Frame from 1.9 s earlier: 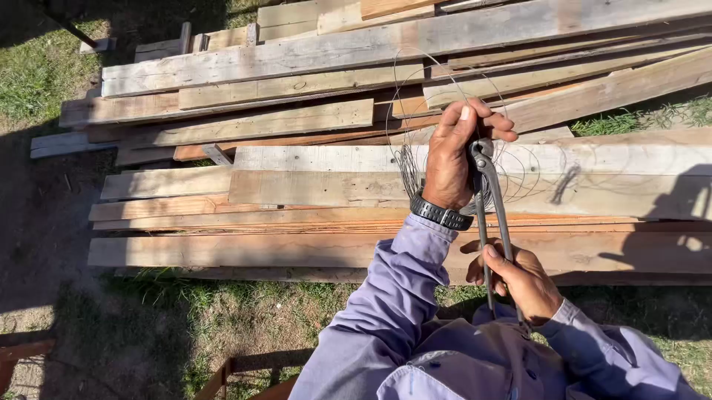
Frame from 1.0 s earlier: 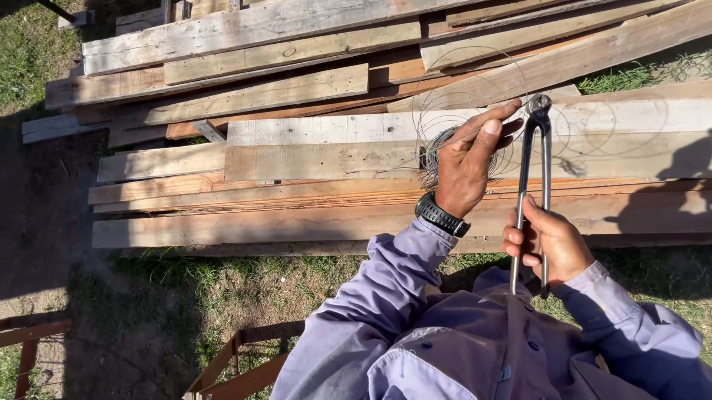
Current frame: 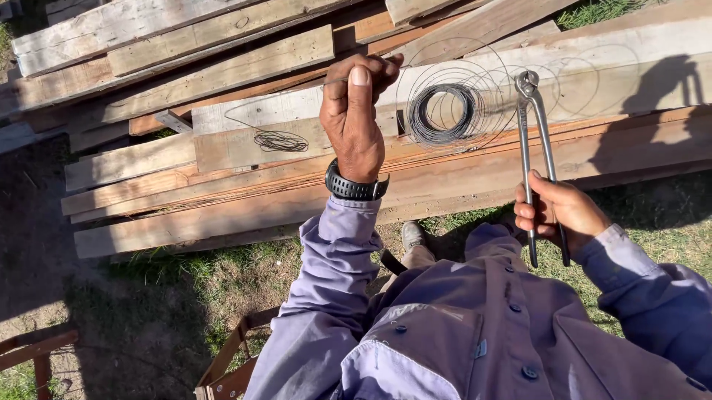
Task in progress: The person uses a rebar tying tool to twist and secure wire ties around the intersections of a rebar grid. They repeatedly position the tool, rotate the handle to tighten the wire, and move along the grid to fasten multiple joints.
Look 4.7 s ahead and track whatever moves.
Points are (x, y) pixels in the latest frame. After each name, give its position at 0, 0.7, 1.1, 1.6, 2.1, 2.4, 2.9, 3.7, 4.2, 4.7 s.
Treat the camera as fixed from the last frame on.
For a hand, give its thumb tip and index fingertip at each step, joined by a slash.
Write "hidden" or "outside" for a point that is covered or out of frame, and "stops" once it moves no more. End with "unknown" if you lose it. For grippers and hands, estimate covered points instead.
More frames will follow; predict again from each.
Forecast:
long steel tying pincers: (537, 156) (503, 160) (466, 189) (473, 193) (468, 190) (460, 198) (471, 195) (470, 193) (518, 137) (556, 148)
small bundle of tie wire: (280, 141) (376, 90) (410, 101) (419, 60) (456, 118) (476, 105) (472, 89) (449, 124) (434, 164) (468, 145)
left hand: (359, 75)/(374, 70) (459, 149)/(452, 144) (452, 111)/(446, 126) (442, 76)/(444, 110) (466, 90)/(471, 101) (482, 93)/(486, 104) (469, 61)/(473, 73) (435, 107)/(444, 112) (456, 146)/(420, 149) (467, 81)/(436, 120)
right hand: (532, 174)/(521, 199) (506, 185)/(503, 215) (492, 212)/(505, 222) (500, 218)/(518, 227) (494, 215)/(509, 218) (492, 222)/(495, 218) (502, 222)/(505, 218) (492, 219)/(511, 227) (527, 168)/(522, 193) (544, 170)/(530, 174)

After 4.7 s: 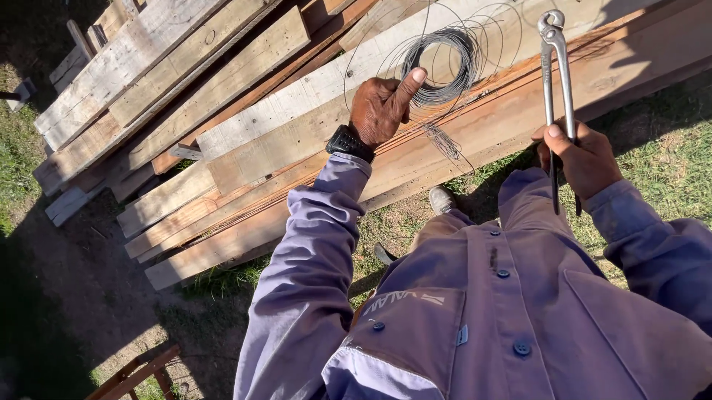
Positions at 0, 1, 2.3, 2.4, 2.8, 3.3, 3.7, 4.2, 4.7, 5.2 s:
long steel tying pincers: (560, 100) (618, 154) outside outside outside outside outside outside outside outside
small bundle of tie wire: (443, 141) (564, 185) outside outside outside outside outside outside outside outside
left hand: (420, 75)/(404, 121) (453, 42)/(439, 47) outside outside outside outside outside outside outside outside
right hand: (550, 129)/(535, 137) (593, 184)/(589, 187) outside outside outside outside outside outside outside outside

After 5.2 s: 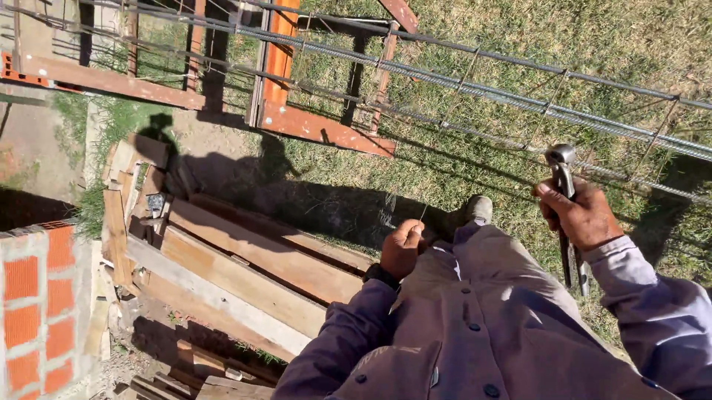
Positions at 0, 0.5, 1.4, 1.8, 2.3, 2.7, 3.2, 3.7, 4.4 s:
long steel tying pincers: (567, 211) (551, 163) (462, 100) (464, 103) (467, 101) (470, 103) (459, 126) (456, 146) (467, 140)
small bundle of tie wire: (389, 211) (415, 202) (421, 141) (436, 118) (419, 89) (427, 87) (448, 74) (441, 68) (433, 62)
left hand: (416, 229)/(424, 230) (394, 201)/(396, 185) (415, 144)/(423, 131) (420, 137)/(428, 127) (439, 126)/(443, 119) (442, 129)/(446, 124) (445, 134)/(446, 125) (444, 142)/(443, 127) (447, 130)/(441, 127)
right hand: (540, 188)/(539, 197) (523, 150)/(524, 153) (447, 111)/(453, 115) (447, 112)/(454, 118) (444, 109)/(452, 109) (449, 107)/(454, 107) (441, 112)/(442, 118) (448, 147)/(460, 142) (454, 123)/(452, 125)

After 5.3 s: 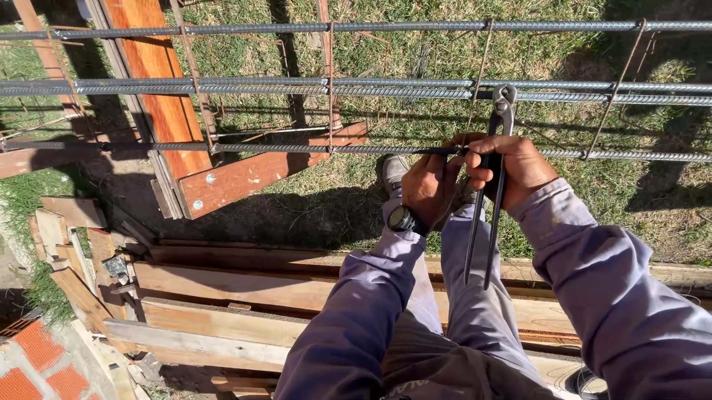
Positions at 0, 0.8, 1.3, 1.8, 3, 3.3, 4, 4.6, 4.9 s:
long steel tying pincers: (493, 172) (482, 183) (485, 181) (491, 160) (478, 148) (483, 147) (472, 257) (455, 251) (448, 230)
small bundle of tie wire: (421, 61) (416, 70) (425, 78) (454, 181) (509, 267) (499, 276) (455, 289) (427, 244) (418, 245)
left hand: (460, 158)/(451, 144) (460, 182)/(459, 164) (478, 163)/(468, 150) (451, 183)/(445, 154) (460, 180)/(452, 191) (453, 183)/(446, 190) (444, 170)/(458, 165) (445, 169)/(438, 183) (449, 168)/(435, 185)
right hand: (472, 150)/(468, 145) (492, 124)/(471, 138) (467, 138)/(469, 143) (459, 154)/(473, 154) (453, 156)/(463, 156) (454, 156)/(467, 156) (468, 290)/(469, 271) (453, 291)/(449, 267) (446, 268)/(445, 245)

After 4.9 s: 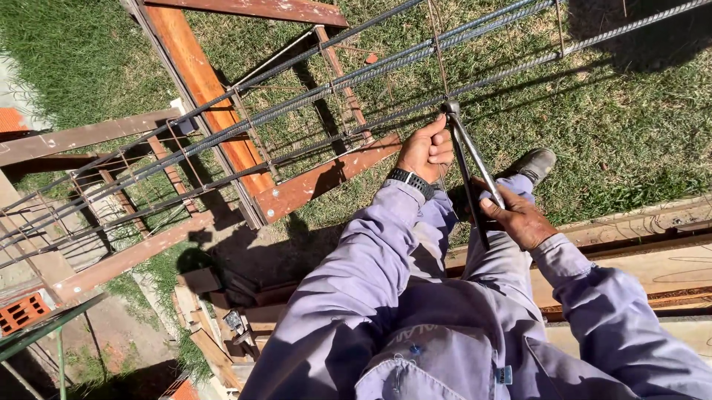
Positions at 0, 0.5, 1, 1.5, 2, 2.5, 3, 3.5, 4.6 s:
long steel tying pincers: (469, 167) (468, 163) (464, 167) (459, 167) (460, 174) (460, 163) (474, 158) (501, 165) outside
small bundle of tie wire: (444, 183) (449, 186) (467, 217) (489, 253) (515, 296) (506, 291) (489, 301) (608, 282) hidden
left hand: (445, 111)/(439, 129) (447, 114)/(436, 125) (482, 124)/(478, 152) (479, 120)/(476, 136) (489, 131)/(478, 157) (492, 130)/(474, 154) (498, 125)/(487, 149) (506, 132)/(505, 152) (564, 116)/(571, 137)
right hand: (477, 198)/(474, 182) (458, 209)/(473, 212) (462, 220)/(481, 203) (442, 222)/(449, 229) (453, 224)/(460, 216) (450, 226)/(460, 231) (486, 213)/(503, 213) (497, 211)/(501, 230) outside

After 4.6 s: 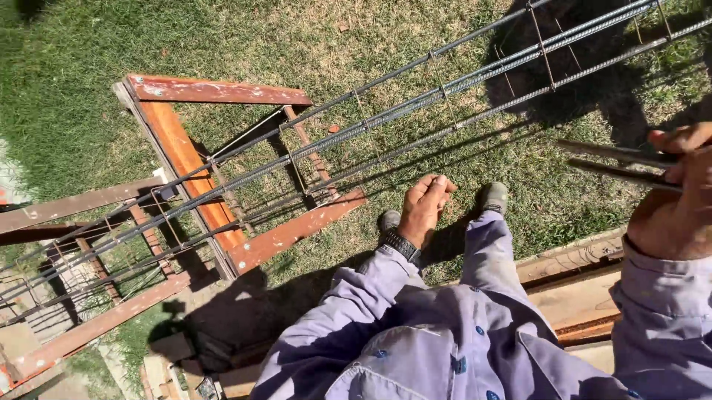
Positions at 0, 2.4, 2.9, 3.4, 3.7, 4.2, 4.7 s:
long steel tying pincers: (634, 164) hidden hidden outside outside (614, 141) (545, 132)
small bundle of tie wire: hidden hidden hidden hidden hidden (453, 188) (445, 206)

